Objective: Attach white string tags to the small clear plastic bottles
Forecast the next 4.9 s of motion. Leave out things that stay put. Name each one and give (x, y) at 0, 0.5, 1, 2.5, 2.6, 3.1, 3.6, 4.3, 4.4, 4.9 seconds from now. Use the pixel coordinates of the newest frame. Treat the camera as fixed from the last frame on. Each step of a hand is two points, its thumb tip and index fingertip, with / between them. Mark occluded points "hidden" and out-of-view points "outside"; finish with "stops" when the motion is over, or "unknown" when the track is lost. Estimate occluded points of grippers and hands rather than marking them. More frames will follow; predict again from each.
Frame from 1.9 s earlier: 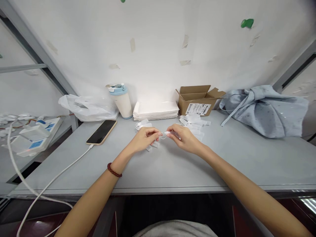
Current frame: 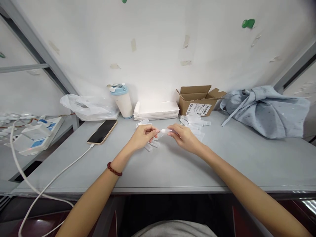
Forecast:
clear plastic tag with white string: (165, 131) (166, 133) (168, 129) (148, 125) (148, 125) (147, 126) (147, 126) hidden hidden hidden
clear plastic tag with white string: hidden hidden hidden hidden hidden (186, 129) (185, 129) (174, 128) (173, 129) (171, 129)
left hand: (161, 131)/(158, 136) (162, 134)/(160, 138) (157, 127)/(158, 133) (143, 129)/(140, 133) (143, 129)/(140, 134) (137, 124)/(136, 130) (138, 123)/(138, 129) (160, 130)/(161, 128) (160, 129)/(161, 128) (162, 131)/(162, 134)
right hand: (169, 133)/(167, 131) (169, 133)/(167, 133) (170, 131)/(168, 130) (189, 127)/(190, 129) (189, 127)/(190, 128) (192, 126)/(190, 126) (184, 131)/(182, 129) (172, 129)/(170, 129) stops

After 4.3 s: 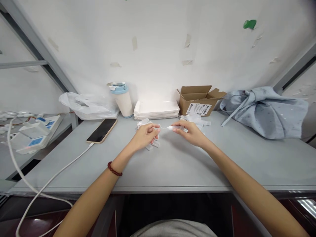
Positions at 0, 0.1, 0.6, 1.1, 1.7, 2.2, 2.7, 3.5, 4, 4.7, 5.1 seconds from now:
clear plastic tag with white string: (174, 128) (174, 128) (171, 129) (170, 130) (170, 130) (170, 132) (169, 134) (168, 133) (168, 134) (145, 116) (145, 121)
left hand: (161, 129)/(161, 128) (161, 129)/(161, 128) (163, 130)/(162, 133) (164, 132)/(164, 133) (163, 132)/(164, 134) (163, 134)/(164, 136) (163, 135)/(165, 139) (164, 134)/(162, 139) (164, 135)/(162, 140) (140, 119)/(139, 121) (139, 121)/(139, 125)
right hand: (173, 128)/(170, 128) (173, 129)/(169, 129) (173, 128)/(169, 130) (172, 129)/(169, 132) (172, 129)/(169, 133) (171, 130)/(168, 134) (170, 132)/(167, 136) (169, 132)/(167, 136) (168, 133)/(167, 137) (185, 129)/(185, 128) (191, 134)/(190, 132)

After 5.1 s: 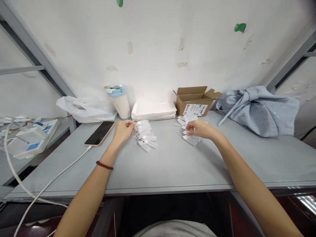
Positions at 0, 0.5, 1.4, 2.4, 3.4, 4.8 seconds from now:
clear plastic tag with white string: (189, 132) (188, 132) (169, 132) (170, 129) (169, 132) (167, 131)
left hand: (137, 123)/(136, 126) (134, 121)/(135, 122) (160, 133)/(159, 138) (159, 134)/(161, 136) (158, 135)/(162, 135) (159, 132)/(158, 139)
right hand: (188, 134)/(187, 132) (187, 132)/(186, 130) (168, 132)/(167, 130) (169, 130)/(168, 128) (169, 132)/(167, 132) (168, 130)/(167, 131)

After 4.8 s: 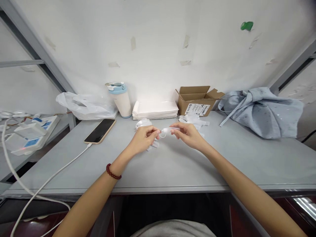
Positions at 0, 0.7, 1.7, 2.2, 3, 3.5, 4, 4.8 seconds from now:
clear plastic tag with white string: (169, 130) (169, 134) (171, 131) (168, 136) (145, 122) (145, 122) hidden hidden
clear plastic tag with white string: hidden hidden hidden hidden (191, 140) (191, 139) (182, 134) (174, 138)
left hand: (161, 132)/(160, 138) (163, 136)/(162, 141) (164, 135)/(164, 136) (162, 138)/(162, 142) (139, 124)/(138, 127) (135, 119)/(133, 126) (147, 122)/(144, 130) (166, 136)/(165, 142)
right hand: (171, 130)/(169, 130) (170, 134)/(169, 136) (173, 132)/(170, 131) (169, 136)/(167, 136) (190, 120)/(187, 119) (188, 134)/(194, 137) (181, 137)/(184, 139) (170, 141)/(171, 141)

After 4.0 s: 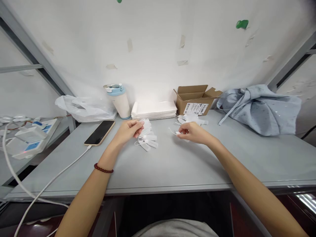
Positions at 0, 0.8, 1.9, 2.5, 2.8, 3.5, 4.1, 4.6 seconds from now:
clear plastic tag with white string: (181, 134) (173, 138) (172, 139) (172, 139) (172, 141) (171, 141) (168, 133) (169, 136)
left hand: (146, 122)/(143, 130) (164, 136)/(164, 142) (163, 137)/(164, 142) (163, 139)/(164, 145) (163, 142)/(164, 147) (164, 142)/(165, 147) (160, 135)/(160, 138) (162, 138)/(161, 142)
right hand: (180, 136)/(183, 138) (168, 141)/(170, 141) (167, 142)/(171, 142) (169, 142)/(170, 144) (169, 142)/(168, 145) (168, 142)/(165, 144) (168, 135)/(167, 136) (168, 136)/(169, 138)

